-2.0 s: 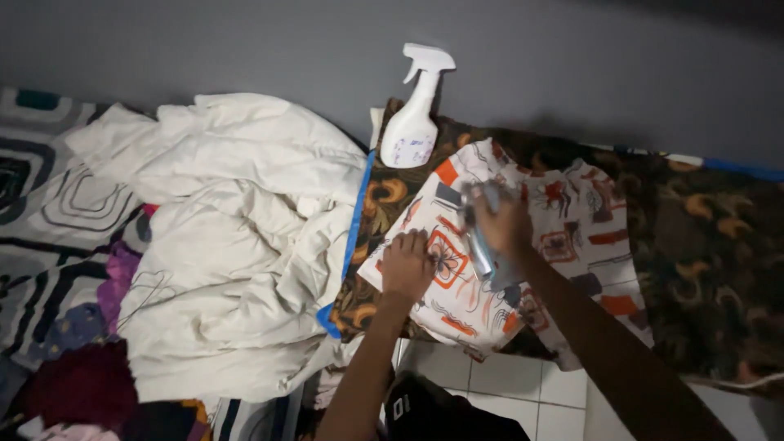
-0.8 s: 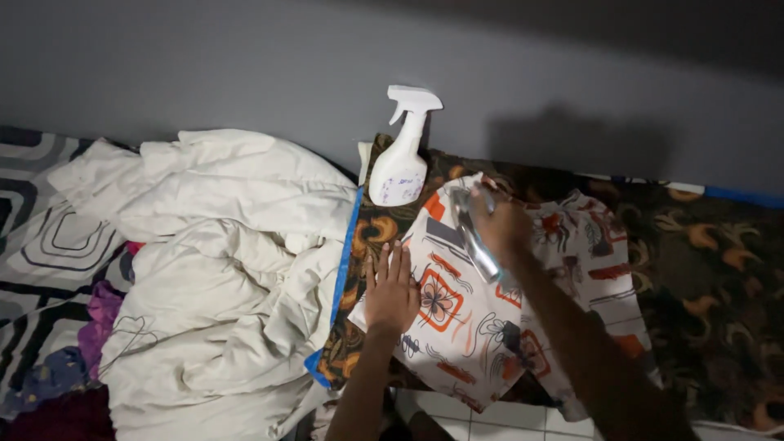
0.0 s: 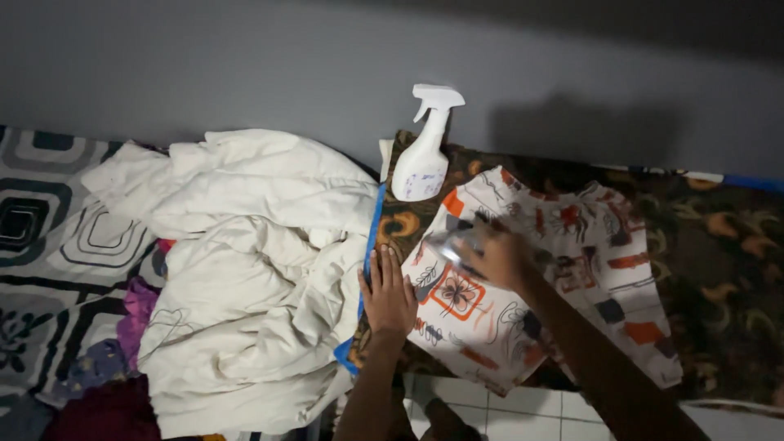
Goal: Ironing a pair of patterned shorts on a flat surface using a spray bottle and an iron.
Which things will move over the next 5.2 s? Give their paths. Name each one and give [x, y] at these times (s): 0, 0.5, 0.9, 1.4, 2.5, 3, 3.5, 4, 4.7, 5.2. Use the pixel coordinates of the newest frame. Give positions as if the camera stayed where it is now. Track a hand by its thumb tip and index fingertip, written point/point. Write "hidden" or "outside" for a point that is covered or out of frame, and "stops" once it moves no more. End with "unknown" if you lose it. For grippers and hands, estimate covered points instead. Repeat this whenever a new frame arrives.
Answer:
silver clothes iron: [475, 254] [505, 270] [530, 277] [545, 271] [537, 264] [550, 285] [540, 284] [525, 286] [510, 330] [523, 332]
left hand: [406, 279]/[389, 251] [420, 287]/[422, 250] [447, 276]/[443, 243] [455, 271]/[455, 237] [446, 273]/[436, 241] [446, 279]/[432, 248] [444, 280]/[432, 248] [421, 289]/[423, 250] [412, 290]/[420, 255] [411, 288]/[424, 261]
right hand: [456, 255]/[467, 241] [485, 251]/[492, 240] [518, 251]/[538, 254] [530, 244]/[544, 248] [514, 261]/[520, 251] [520, 297]/[526, 273] [515, 299]/[517, 266] [501, 275]/[516, 261] [474, 322]/[500, 323] [496, 326]/[490, 305]

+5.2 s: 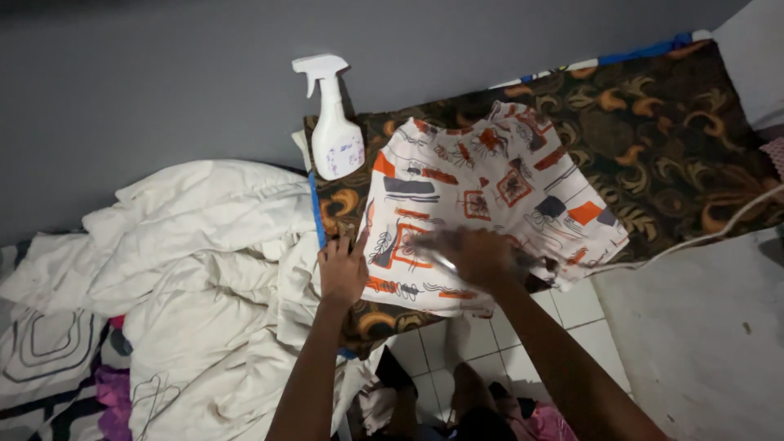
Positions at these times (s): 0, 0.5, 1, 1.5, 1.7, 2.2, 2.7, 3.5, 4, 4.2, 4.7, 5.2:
silver clothes iron: [470, 257] [467, 252] [486, 220] [525, 187] [533, 172] [548, 155] [545, 162] [541, 173] [540, 184] [530, 202] [440, 186] [420, 174]
left hand: [362, 260]/[365, 230] [367, 258]/[365, 230] [392, 237]/[372, 224] [463, 190]/[451, 163] [464, 189]/[449, 164] [468, 187]/[453, 162] [465, 184]/[452, 161] [459, 186]/[451, 163] [451, 189]/[437, 167] [416, 190]/[401, 170] [378, 206]/[359, 180] [372, 206]/[350, 184]
right hand: [446, 261]/[436, 246] [434, 257]/[450, 250] [477, 202]/[479, 187] [506, 167]/[516, 167] [522, 144]/[528, 137] [539, 139]/[541, 125] [535, 152]/[539, 139] [524, 154]/[542, 152] [517, 182]/[531, 181] [508, 211]/[529, 203] [420, 177]/[433, 162] [399, 167]/[412, 153]

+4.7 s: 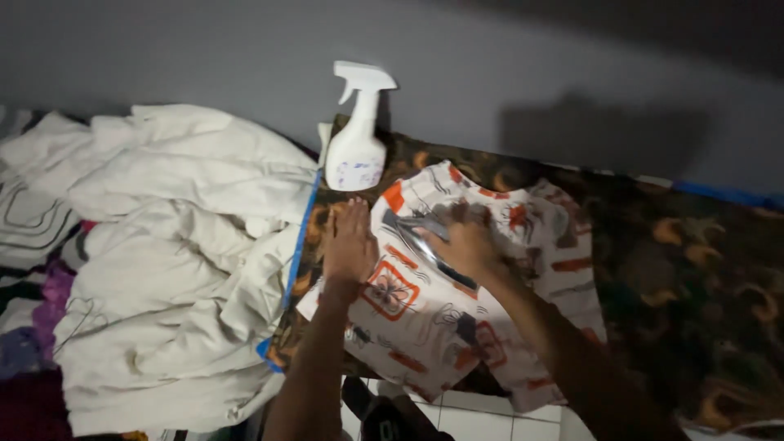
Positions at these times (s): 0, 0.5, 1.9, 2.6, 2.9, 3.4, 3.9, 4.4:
silver clothes iron: [441, 247] [429, 222] [394, 263] [350, 316] [359, 312] [356, 349] [400, 369] [417, 348]
left hand: [370, 239]/[362, 203] [364, 235]/[352, 203] [325, 274]/[308, 241] [284, 325]/[273, 299] [292, 324]/[285, 297] [293, 326]/[296, 299] [300, 333]/[314, 301] [333, 314]/[327, 289]
right hand: [422, 230]/[445, 217] [408, 208]/[430, 196] [366, 260]/[388, 224] [336, 287]/[353, 278] [337, 286]/[359, 286] [324, 365]/[340, 334] [373, 426]/[376, 371] [388, 346]/[401, 318]

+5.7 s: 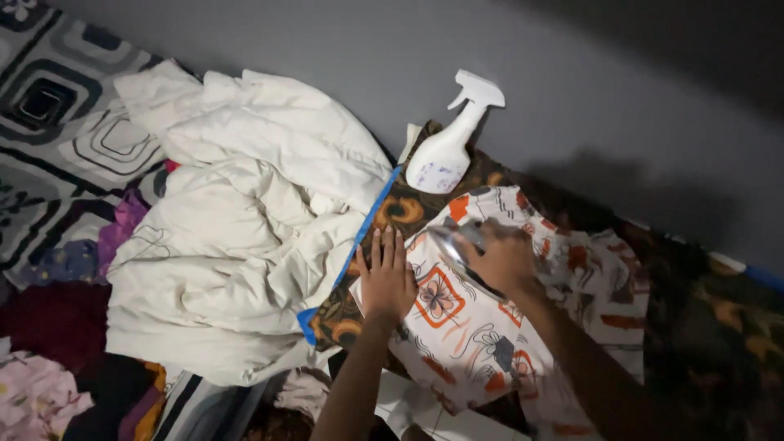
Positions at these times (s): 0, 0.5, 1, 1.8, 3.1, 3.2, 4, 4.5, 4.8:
silver clothes iron: [478, 257] [489, 263] [505, 308] [621, 404] [671, 409] [667, 408] [645, 341] [639, 333] [646, 302]
left hand: [406, 265]/[395, 232] [410, 266]/[397, 230] [421, 279]/[424, 243] [547, 327]/[565, 300] [565, 334]/[567, 297] [562, 330]/[567, 294] [556, 308]/[560, 286] [550, 250]/[569, 226] [550, 248]/[569, 222]
right hand: [461, 236]/[479, 229] [476, 246]/[496, 241] [491, 289]/[516, 280] [600, 397]/[608, 383] [642, 377]/[652, 391] [659, 367]/[664, 391] [620, 328]/[641, 336] [614, 322]/[644, 309] [630, 277]/[636, 297]

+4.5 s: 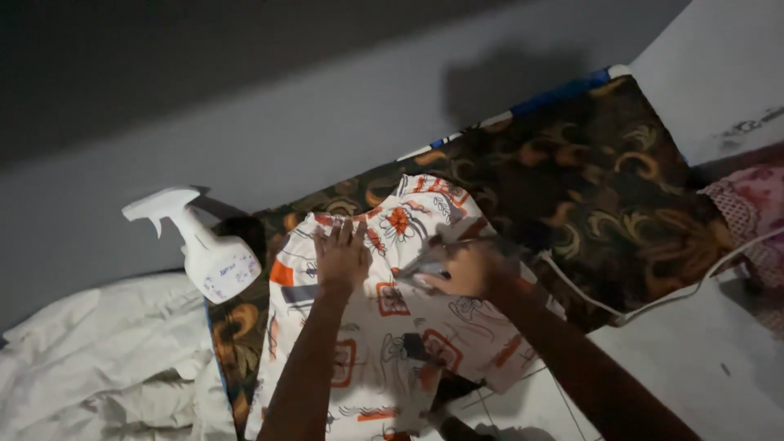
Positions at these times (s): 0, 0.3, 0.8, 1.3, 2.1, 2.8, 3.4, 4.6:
silver clothes iron: [447, 267] [435, 239] [435, 249] [460, 231] [458, 218] [464, 217] [505, 269] [435, 355]
left hand: [364, 250]/[359, 222] [360, 251]/[356, 220] [362, 248]/[356, 220] [377, 241]/[367, 215] [376, 238]/[372, 211] [378, 238]/[372, 210] [381, 253]/[372, 221] [291, 416]/[261, 399]
right hand: [423, 278]/[439, 245] [407, 234]/[431, 239] [411, 246]/[436, 232] [445, 212]/[465, 202] [435, 214]/[440, 195] [443, 196]/[470, 187] [484, 254]/[506, 259] [398, 357]/[418, 336]

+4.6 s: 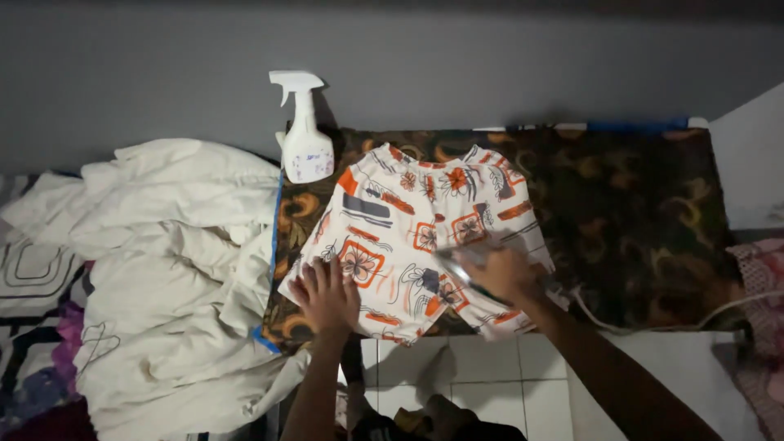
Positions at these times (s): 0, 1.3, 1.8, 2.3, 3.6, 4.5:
silver clothes iron: [483, 269] [375, 231] [333, 249] [301, 284] [335, 247] [359, 183]
left hand: [351, 276]/[332, 256] [289, 243]/[282, 217] [270, 294]/[243, 263] [225, 294]/[227, 284] [274, 292]/[284, 250] [324, 206]/[320, 194]
right hand: [454, 259]/[471, 253] [353, 221]/[375, 214] [310, 230]/[334, 225] [270, 286]/[290, 262] [320, 227]/[343, 222] [348, 162]/[355, 152]

